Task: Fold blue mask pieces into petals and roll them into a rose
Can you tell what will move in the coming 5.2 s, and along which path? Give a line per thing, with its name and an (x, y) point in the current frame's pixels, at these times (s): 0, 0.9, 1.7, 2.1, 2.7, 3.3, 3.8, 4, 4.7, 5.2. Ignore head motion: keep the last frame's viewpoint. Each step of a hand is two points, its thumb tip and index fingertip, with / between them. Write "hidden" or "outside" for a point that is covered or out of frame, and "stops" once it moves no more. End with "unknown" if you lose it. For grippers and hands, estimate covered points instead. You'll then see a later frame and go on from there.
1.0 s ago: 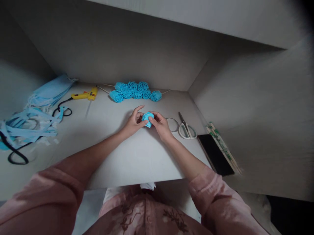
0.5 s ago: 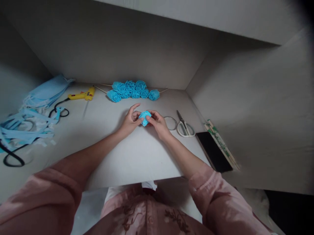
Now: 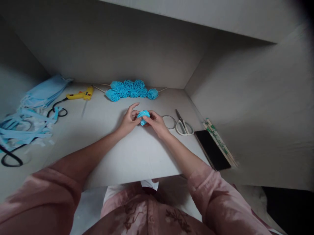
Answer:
left hand: (144, 118)/(139, 104) (144, 118)/(140, 106) (145, 119)/(141, 107) (145, 118)/(142, 108) (145, 119)/(141, 106) (144, 119)/(141, 105) (140, 114)/(136, 102) (135, 109)/(136, 100) (135, 109)/(141, 102) (142, 124)/(142, 104)
right hand: (143, 116)/(144, 113) (143, 117)/(144, 112) (144, 116)/(146, 108) (145, 115)/(146, 108) (144, 116)/(147, 107) (147, 113)/(146, 106) (145, 118)/(149, 102) (145, 123)/(144, 107) (142, 126)/(145, 105) (143, 125)/(147, 105)

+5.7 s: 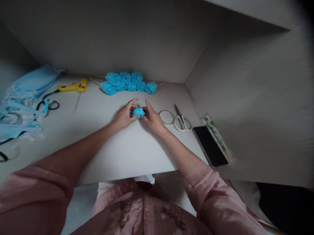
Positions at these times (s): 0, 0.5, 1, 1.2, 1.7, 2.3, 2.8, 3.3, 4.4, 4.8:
left hand: (137, 116)/(138, 98) (139, 118)/(140, 100) (139, 118)/(138, 98) (138, 119)/(136, 97) (138, 118)/(136, 98) (138, 115)/(135, 96) (138, 109)/(133, 94) (135, 105)/(138, 97) (128, 101)/(131, 97) (128, 101)/(131, 98)
right hand: (141, 117)/(145, 98) (150, 102)/(150, 96) (148, 102)/(147, 94) (138, 110)/(145, 95) (136, 120)/(137, 100) (139, 114)/(138, 108) (139, 118)/(140, 109) stops

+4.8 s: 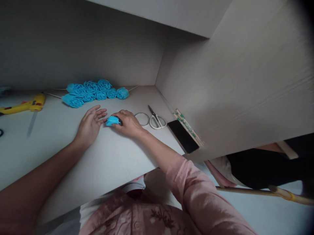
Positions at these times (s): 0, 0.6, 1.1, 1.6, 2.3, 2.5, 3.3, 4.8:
stack of blue mask petals: (112, 121) (113, 124) (113, 115) (112, 114) (112, 121) (112, 121) stops
left hand: (96, 110)/(100, 107) (96, 110)/(99, 107) (114, 120)/(113, 110) (112, 118)/(112, 114) (97, 110)/(106, 103) (97, 110)/(108, 103) (115, 126)/(112, 108) (108, 117)/(107, 107)
right hand: (112, 125)/(111, 116) (114, 126)/(112, 121) (113, 118)/(115, 114) (112, 118)/(112, 115) (116, 126)/(114, 113) (115, 126)/(113, 114) (116, 125)/(114, 109) (116, 126)/(113, 118)

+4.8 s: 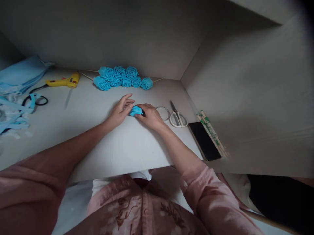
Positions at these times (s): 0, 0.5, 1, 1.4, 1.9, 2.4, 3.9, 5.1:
stack of blue mask petals: (135, 111) (135, 111) (136, 108) (136, 109) (146, 98) stops
left hand: (132, 105)/(132, 95) (130, 103)/(131, 95) (129, 102)/(130, 94) (130, 102)/(131, 95) (133, 106)/(131, 95) (136, 110)/(134, 96) (123, 96)/(130, 88) (123, 95)/(129, 88)
right hand: (136, 115)/(135, 107) (135, 114)/(135, 107) (136, 112)/(135, 105) (135, 112)/(135, 105) (145, 99)/(142, 96) (148, 98)/(143, 95) stops

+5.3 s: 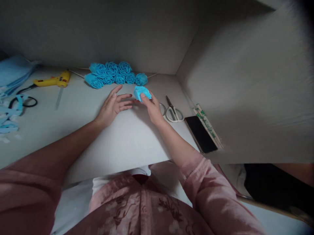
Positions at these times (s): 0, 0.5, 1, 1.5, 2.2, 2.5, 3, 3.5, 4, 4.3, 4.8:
stack of blue mask petals: (142, 93) (137, 98) (133, 107) (131, 107) (131, 109) (132, 102) (133, 107) (132, 100) (131, 107) stops
left hand: (116, 92)/(122, 84) (122, 97)/(122, 85) (131, 112)/(129, 92) (130, 111)/(129, 92) (132, 107)/(126, 87) (132, 108)/(125, 87) (134, 111)/(132, 92) (133, 107)/(126, 88) (118, 92)/(124, 86) (127, 99)/(127, 88) (131, 110)/(127, 90)
right hand: (142, 93)/(139, 92) (135, 100)/(135, 97) (131, 113)/(131, 104) (133, 110)/(131, 105) (130, 109)/(130, 100) (131, 104)/(131, 96) (132, 100)/(136, 104) (131, 103)/(132, 99) (132, 112)/(133, 100) (133, 111)/(133, 105) (131, 110)/(131, 104)

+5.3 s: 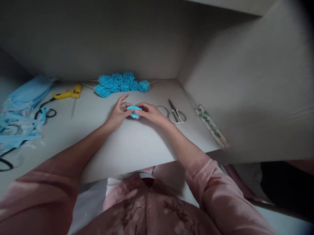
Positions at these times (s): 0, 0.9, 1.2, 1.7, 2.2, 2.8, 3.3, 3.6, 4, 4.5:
stack of blue mask petals: (134, 112) (138, 110) (141, 111) (140, 112) (147, 104) (132, 108) (132, 109) (131, 112) (132, 113) (137, 104)
left hand: (135, 110)/(129, 95) (139, 115)/(134, 95) (139, 114)/(134, 91) (130, 101)/(133, 97) (117, 98)/(119, 94) (131, 112)/(131, 98) (130, 112)/(126, 97) (130, 117)/(130, 101) (133, 116)/(130, 98) (130, 108)/(129, 105)
right hand: (135, 111)/(134, 109) (137, 115)/(138, 106) (140, 112)/(140, 107) (138, 117)/(138, 108) (145, 106)/(146, 103) (135, 113)/(130, 100) (132, 113)/(132, 102) (133, 116)/(130, 106) (131, 113)/(131, 110) (137, 105)/(139, 102)

